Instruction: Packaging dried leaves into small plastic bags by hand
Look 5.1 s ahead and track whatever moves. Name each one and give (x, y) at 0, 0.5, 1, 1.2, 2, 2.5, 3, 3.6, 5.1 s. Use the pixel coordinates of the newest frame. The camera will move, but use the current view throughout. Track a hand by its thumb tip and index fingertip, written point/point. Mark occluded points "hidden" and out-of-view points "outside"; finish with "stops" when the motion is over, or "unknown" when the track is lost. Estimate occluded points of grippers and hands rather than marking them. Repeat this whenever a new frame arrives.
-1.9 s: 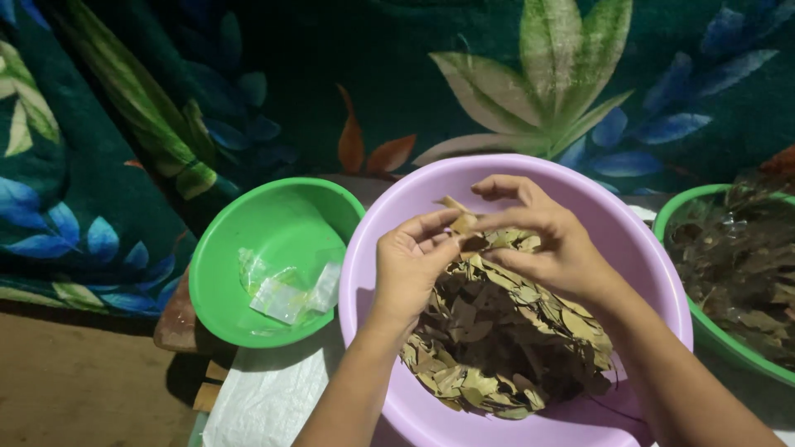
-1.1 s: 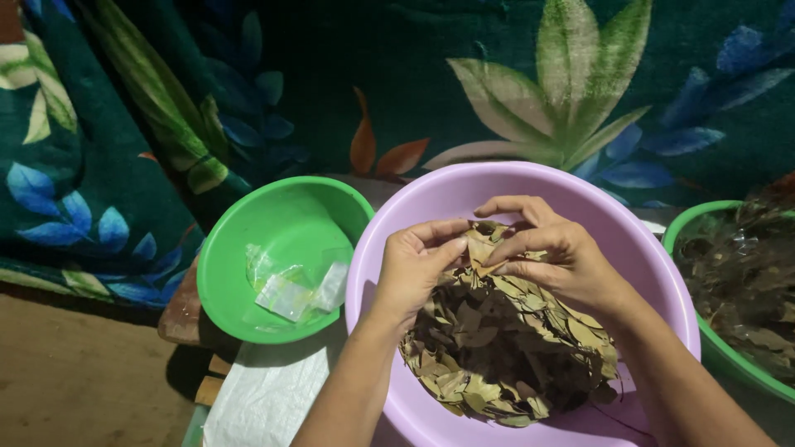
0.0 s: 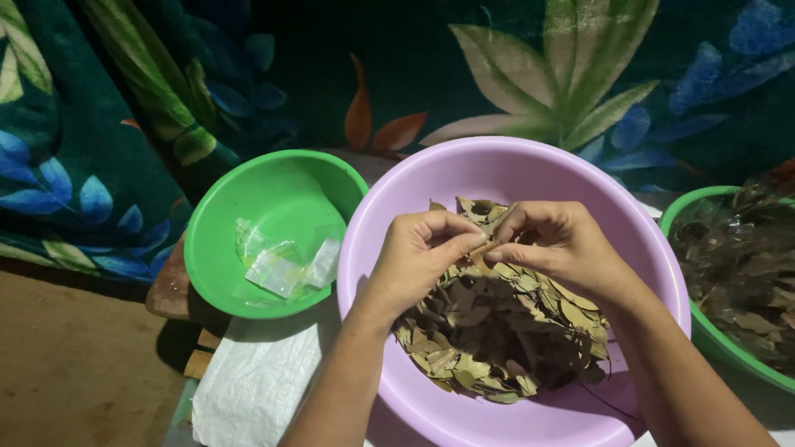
small clear plastic bag: hidden hidden hidden hidden (281, 254) (331, 239) (451, 318) (471, 345) (479, 337)
brown dried bay leaf: (484, 248) (487, 227) (505, 242) (531, 345) (510, 368) (514, 363) (526, 347) (545, 321) (519, 299)
left hand: (482, 235)/(481, 231) (485, 225)/(476, 210) (448, 220)/(455, 197) (334, 193)/(338, 188) (301, 208)/(292, 236) (338, 221)/(322, 198) (467, 303)/(446, 228) (489, 319)/(472, 311) (484, 322)/(484, 314)
right hand: (484, 262)/(493, 250) (484, 245)/(485, 249) (504, 258)/(494, 258) (532, 350)/(544, 355) (529, 370)/(515, 359) (530, 367)/(521, 368) (468, 336)/(461, 333) (561, 330)/(546, 312) (539, 304)/(540, 289)

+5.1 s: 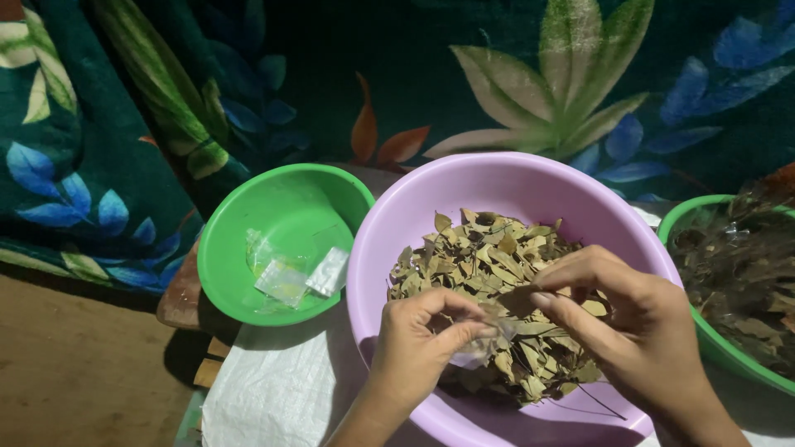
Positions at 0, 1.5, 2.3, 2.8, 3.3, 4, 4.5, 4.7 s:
small clear plastic bag: (482, 339) (458, 340) (513, 237) (517, 237) (540, 240) (520, 250) (512, 254) (495, 252)
brown dried bay leaf: (518, 300) (494, 308) (615, 180) (586, 162) (582, 199) (576, 247) (535, 246) (513, 248)
left hand: (486, 324)/(486, 316) (483, 311)/(473, 296) (521, 216)/(512, 208) (536, 210)/(512, 172) (538, 229)/(514, 173) (510, 231)/(498, 207) (535, 275)/(516, 211) (525, 266)/(509, 205)
right hand: (537, 305)/(538, 291) (508, 321)/(514, 312) (635, 185)/(648, 169) (606, 167)/(625, 147) (598, 210)/(622, 187) (604, 261)/(611, 242) (550, 259)/(560, 245) (529, 262)/(536, 247)

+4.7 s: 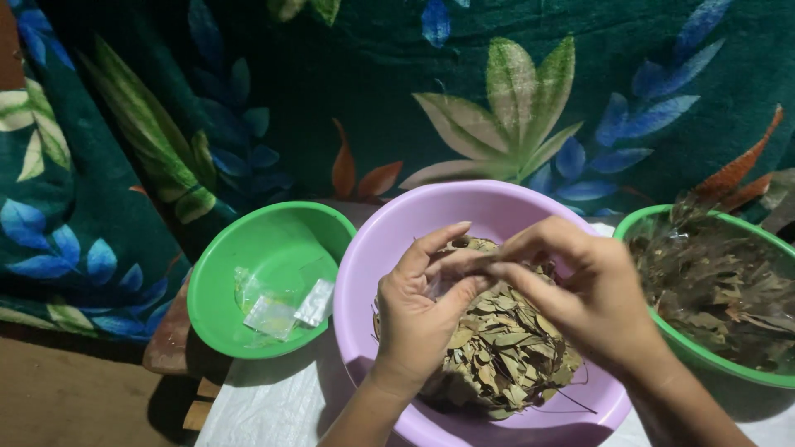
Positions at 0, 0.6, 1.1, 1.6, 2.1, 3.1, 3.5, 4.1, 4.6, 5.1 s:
small clear plastic bag: (461, 269) (462, 289) (450, 302) (419, 295) (421, 326) (450, 307) (456, 327) (458, 312) (465, 325) (464, 326)
brown dried bay leaf: (475, 264) (465, 288) (442, 309) (430, 317) (417, 324) hidden hidden hidden hidden hidden
small olive dried bay leaf: hidden hidden hidden (486, 264) (482, 269) (463, 297) (463, 315) (495, 274) (481, 296) (481, 298)
left hand: (488, 280)/(468, 227) (470, 307)/(453, 279) (443, 304)/(438, 299) (415, 314)/(434, 311) (440, 317)/(442, 306) (465, 328)/(466, 313) (466, 330)/(462, 332) (456, 325)/(463, 319) (453, 321)/(429, 269) (452, 323)/(425, 268)
right hand: (490, 275)/(494, 262) (495, 288)/(484, 274) (498, 278)/(485, 276) (489, 267)/(484, 270) (473, 293)/(475, 294) (463, 319)/(467, 310) (470, 342)/(456, 305) (511, 277)/(511, 272) (490, 295)/(495, 285) (490, 293)/(494, 290)

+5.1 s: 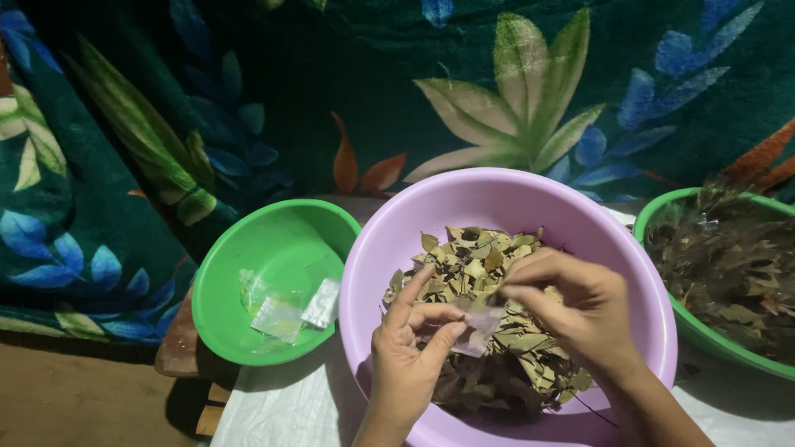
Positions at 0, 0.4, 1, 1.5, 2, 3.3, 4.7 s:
small clear plastic bag: (475, 328) (472, 322) (472, 321) (456, 321) (437, 322) stops
small olive dried bay leaf: (492, 299) (491, 296) (466, 301) (457, 304) hidden hidden hidden
left hand: (462, 325)/(431, 268) (459, 326)/(431, 272) (459, 325)/(432, 270) (443, 315)/(407, 266) (448, 315)/(415, 268) (419, 314)/(434, 289) (457, 331)/(453, 292)
right hand: (501, 294)/(506, 291) (504, 291)/(510, 287) (491, 304)/(494, 298) (478, 327)/(466, 325) (453, 362)/(422, 343) (454, 322)/(426, 323) (467, 312)/(448, 301)

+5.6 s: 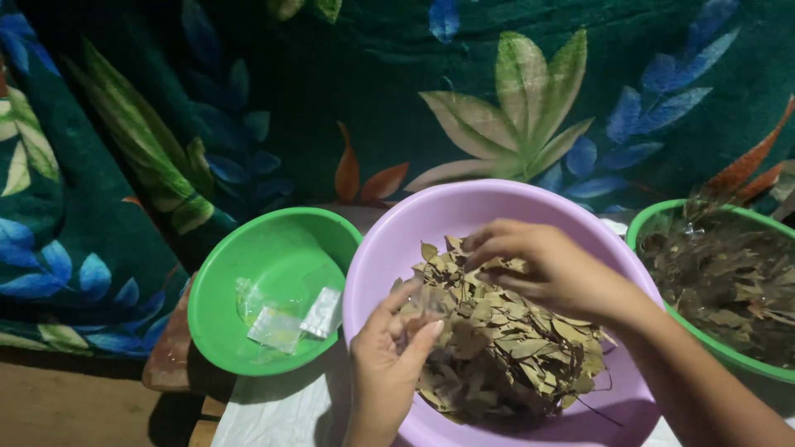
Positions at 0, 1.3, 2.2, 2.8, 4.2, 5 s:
small clear plastic bag: (425, 309) (408, 303) (418, 312) (465, 337) (472, 333) (463, 343)
pale green dried bay leaf: hidden hidden (483, 295) (469, 324) (487, 308) (488, 307)
left hand: (440, 328)/(420, 284) (420, 320)/(434, 305) (439, 321)/(442, 306) (477, 347)/(474, 346) (450, 352)/(411, 274) (457, 342)/(416, 264)
right hand: (480, 285)/(465, 277) (483, 325)/(486, 327) (485, 309)/(497, 300) (477, 371)/(486, 361) (488, 309)/(479, 296) (493, 325)/(479, 294)

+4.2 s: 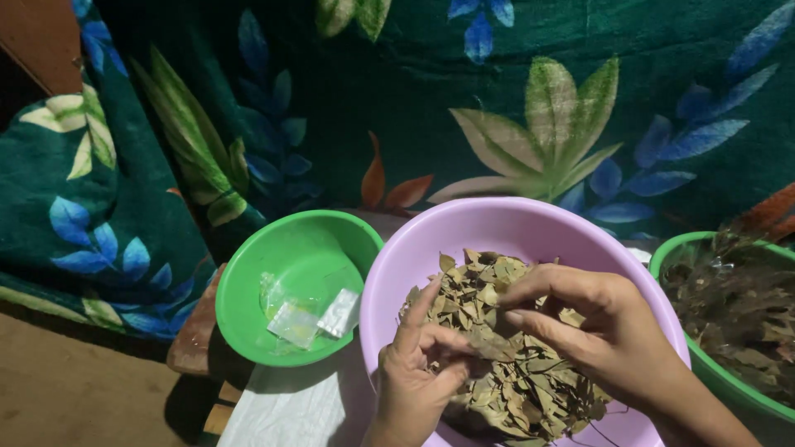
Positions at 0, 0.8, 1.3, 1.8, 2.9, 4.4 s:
small clear plastic bag: (487, 346) (478, 354) (482, 364) (495, 359) (470, 350) (488, 348)
pale green dried bay leaf: (504, 322) (505, 321) (519, 336) (506, 351) (502, 325) (508, 329)
left hand: (464, 364)/(432, 283) (472, 352)/(437, 274) (469, 347)/(460, 294) (488, 357)/(476, 295) (461, 338)/(434, 274) (468, 345)/(483, 347)
right hand: (506, 323)/(497, 310) (509, 338)/(498, 307) (521, 347)/(524, 320) (492, 369)/(492, 351) (515, 320)/(506, 284) (530, 332)/(511, 314)

